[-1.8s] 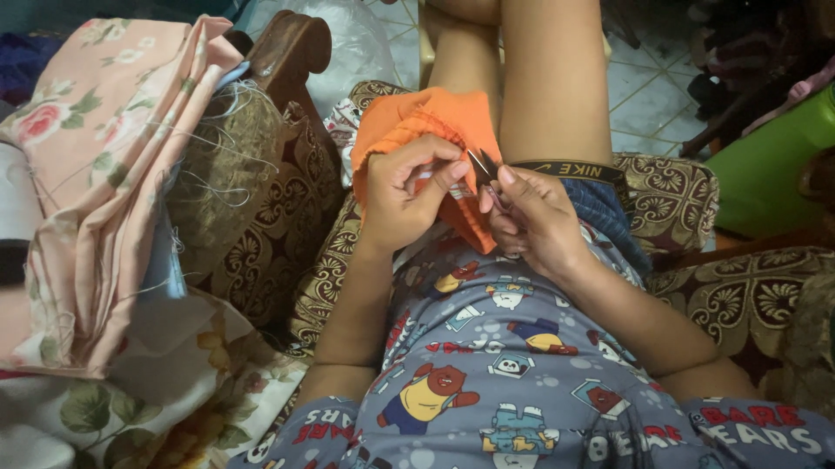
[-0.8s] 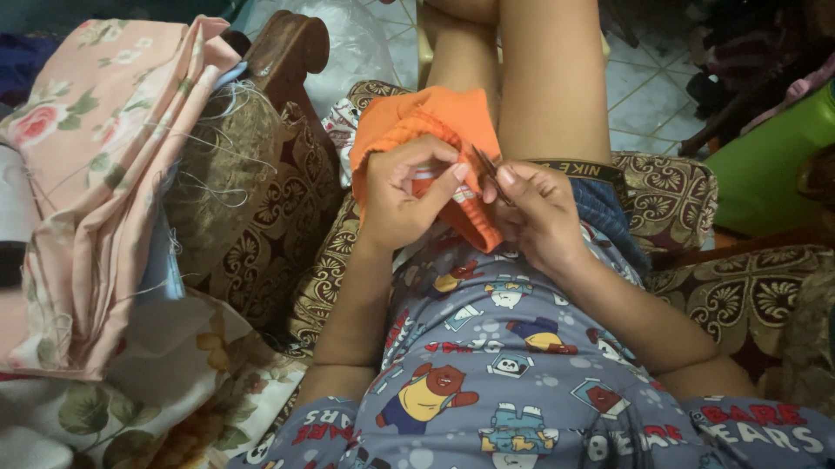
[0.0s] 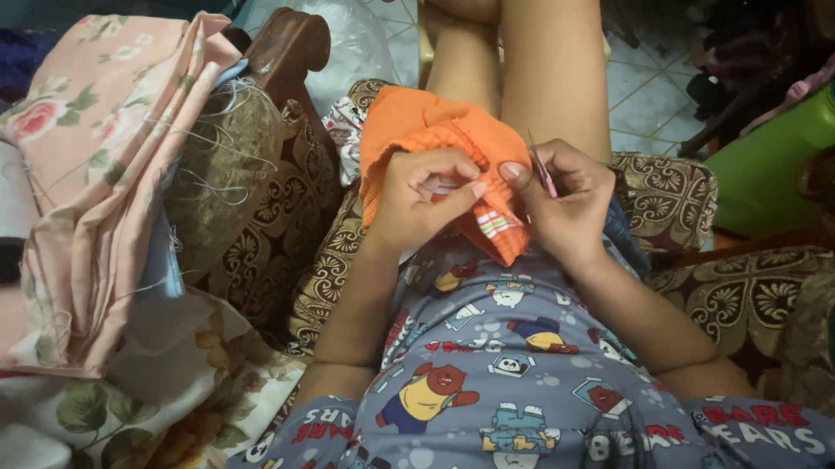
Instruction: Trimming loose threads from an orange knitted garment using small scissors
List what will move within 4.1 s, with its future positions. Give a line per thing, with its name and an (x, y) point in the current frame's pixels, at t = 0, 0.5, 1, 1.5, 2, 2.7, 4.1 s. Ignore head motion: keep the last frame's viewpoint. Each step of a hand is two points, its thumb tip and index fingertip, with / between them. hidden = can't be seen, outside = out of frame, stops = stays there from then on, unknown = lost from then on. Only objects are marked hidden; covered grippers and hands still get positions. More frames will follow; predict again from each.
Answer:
orange knitted garment: (446, 143) (432, 133) (432, 132) (433, 132) stops
small pink-handled thread scissors: (543, 169) (495, 188) (485, 182) (486, 178) (488, 178) (496, 178) (490, 184)
left hand: (485, 184)/(485, 187) (458, 160)/(448, 159) (460, 166)/(453, 168) (469, 169)/(460, 172) (472, 171)/(465, 172) (471, 181)/(461, 181) (463, 183)/(454, 183)
right hand: (507, 165)/(520, 170) (513, 177)/(495, 210) (495, 169)/(495, 208) (498, 173)/(485, 204) (495, 170)/(485, 203) (508, 172)/(490, 204) (503, 179)/(487, 210)

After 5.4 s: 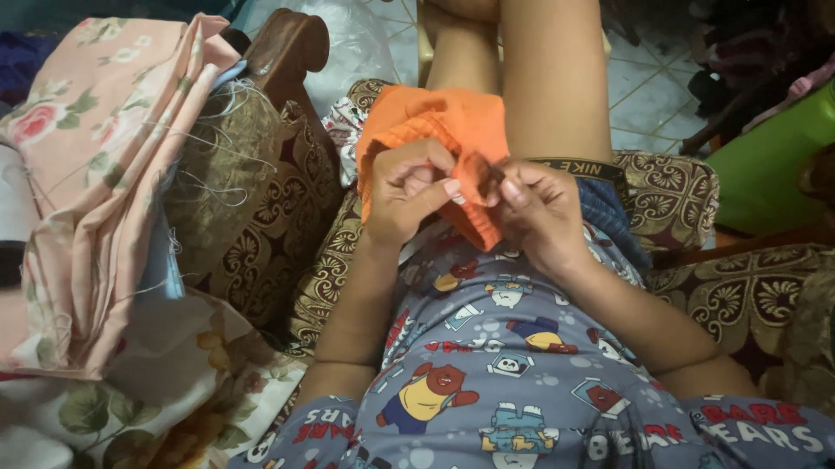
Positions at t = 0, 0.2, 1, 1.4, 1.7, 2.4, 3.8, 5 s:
orange knitted garment: (437, 133) (434, 138) (432, 137) (433, 135) (431, 136) (431, 137) (414, 141) (398, 147)
small pink-handled thread scissors: (500, 177) (542, 169) (527, 164) (526, 168) (524, 168) (524, 169) (524, 160) (492, 210)
left hand: (460, 183)/(450, 180) (452, 189)/(444, 182) (497, 188)/(463, 182) (480, 169)/(466, 178) (477, 171)/(465, 181) (479, 172)/(464, 185) (469, 180)/(456, 191) (440, 181)/(432, 183)
right hand: (510, 180)/(492, 198) (511, 172)/(520, 168) (494, 166)/(498, 161) (491, 171)/(497, 164) (490, 172)/(495, 163) (490, 169)/(496, 161) (494, 170)/(498, 163) (507, 190)/(470, 234)

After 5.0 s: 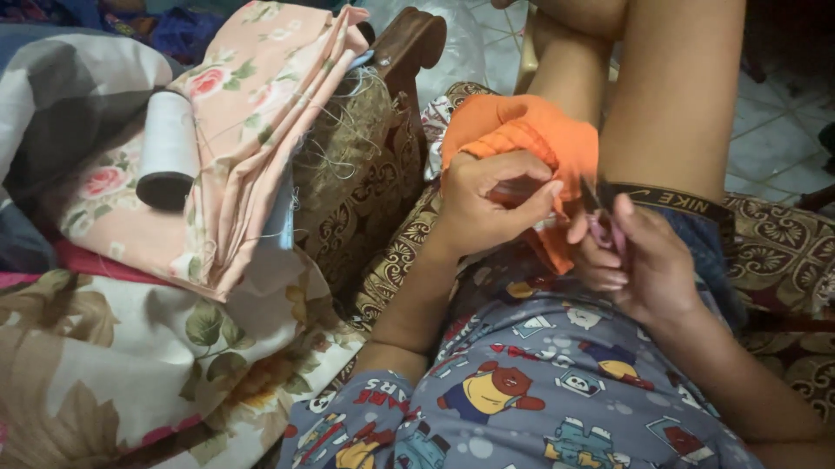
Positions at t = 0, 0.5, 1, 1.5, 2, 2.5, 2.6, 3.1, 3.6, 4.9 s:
orange knitted garment: (524, 142) (534, 140) (548, 145) (554, 138) (558, 141) stops
small pink-handled thread scissors: (601, 219) (588, 209) (595, 200) (609, 209) (603, 208) (603, 208) (603, 208) (597, 209) (591, 209) (590, 206)
left hand: (560, 180)/(550, 182) (564, 180)/(564, 190) (577, 190)/(583, 197) (569, 198)/(563, 196) (582, 199)/(578, 202) (586, 199)/(580, 205) (589, 201)/(583, 207) (584, 208)/(576, 209) (576, 206)/(569, 201) (566, 205)/(560, 203)
right hand: (623, 201)/(573, 238) (605, 200)/(576, 226) (609, 203)/(583, 231) (629, 201)/(591, 232) (617, 211)/(586, 239) (619, 211)/(587, 241) (618, 211)/(588, 243) (611, 212)/(590, 247) (606, 213)/(585, 245) (606, 211)/(582, 243)

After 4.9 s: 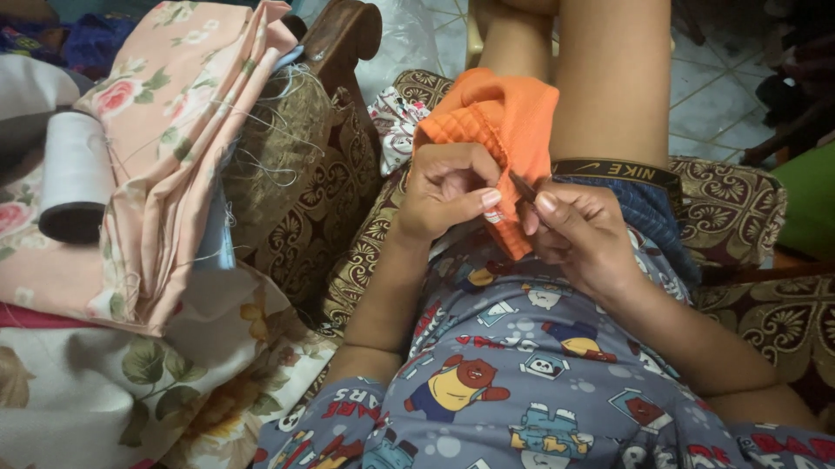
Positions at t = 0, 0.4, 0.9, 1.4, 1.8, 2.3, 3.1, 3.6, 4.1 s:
small pink-handled thread scissors: (528, 194) (531, 193) (574, 209) (597, 172) (595, 179) (593, 173) (528, 194) (530, 190) (529, 202)
left hand: (501, 197)/(496, 195) (506, 200)/(502, 196) (499, 179)/(496, 181) (542, 203)/(538, 202) (540, 188)/(517, 194) (515, 193)/(511, 207) (505, 172)/(501, 178) (512, 181)/(509, 187) (517, 192)/(510, 201)
right hand: (543, 198)/(525, 232) (541, 196)/(532, 230) (572, 214)/(566, 200) (529, 189)/(545, 169) (551, 172)/(555, 161) (543, 171)/(550, 165) (548, 186)/(529, 223) (540, 197)/(528, 214) (543, 208)/(523, 231)

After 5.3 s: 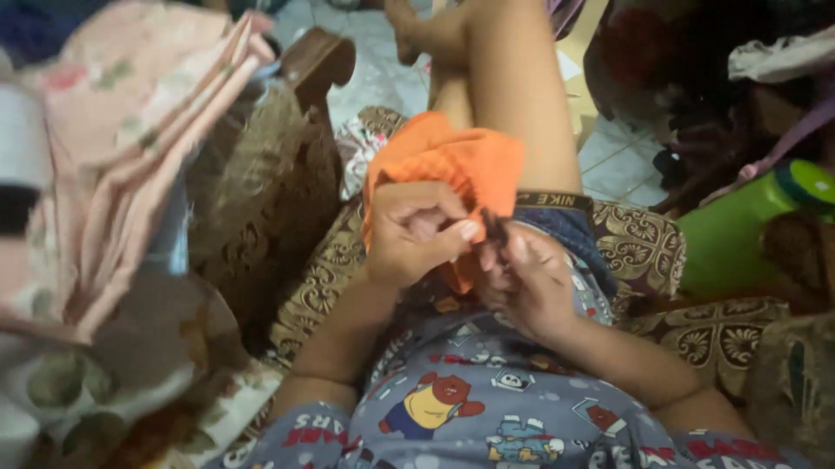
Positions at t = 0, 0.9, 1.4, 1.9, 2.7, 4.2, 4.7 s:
orange knitted garment: (447, 169) (431, 180) (434, 183) (426, 181) (430, 184) (433, 176) (441, 180)
small pink-handled thread scissors: (496, 234) (490, 239) (494, 246) (486, 242) (483, 240) (476, 240) (428, 337)
left hand: (495, 232)/(483, 219) (463, 210)/(458, 222) (470, 218)/(462, 218) (460, 214)/(455, 222) (467, 217)/(465, 231) (455, 216)/(452, 222) (442, 203)/(434, 211)
right hand: (519, 237)/(486, 265) (508, 243)/(469, 254) (515, 251)/(482, 227) (504, 250)/(477, 217) (499, 236)/(464, 254) (483, 243)/(460, 254) (422, 348)/(416, 332)

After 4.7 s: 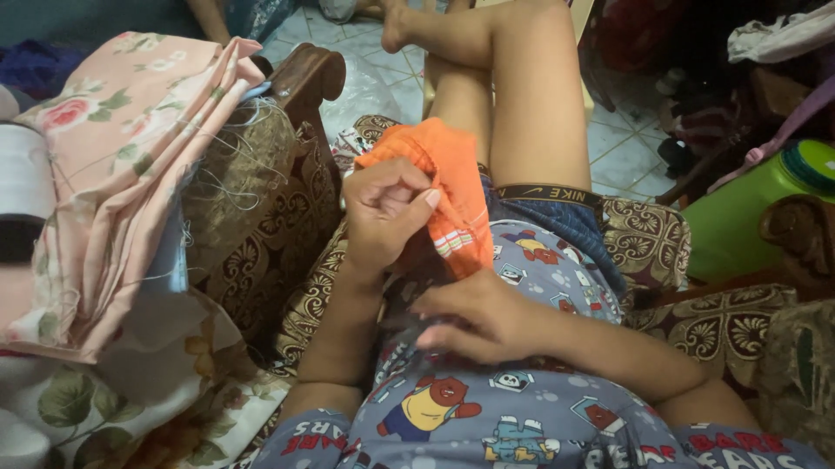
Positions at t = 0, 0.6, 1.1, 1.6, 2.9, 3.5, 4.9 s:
small pink-handled thread scissors: (424, 326) (471, 225) (473, 222) (473, 217) (471, 219) (475, 224) (479, 216)
left hand: (438, 189)/(430, 198) (445, 194)/(439, 202) (451, 201)/(443, 208) (460, 215)/(446, 221) (457, 216)/(441, 221) (446, 202)/(433, 208) (457, 215)/(446, 215)
right hand: (418, 336)/(412, 321) (490, 221)/(454, 247) (484, 221)/(459, 246) (484, 219)/(462, 245) (479, 219)/(464, 246) (489, 228)/(464, 251) (492, 215)/(471, 246)

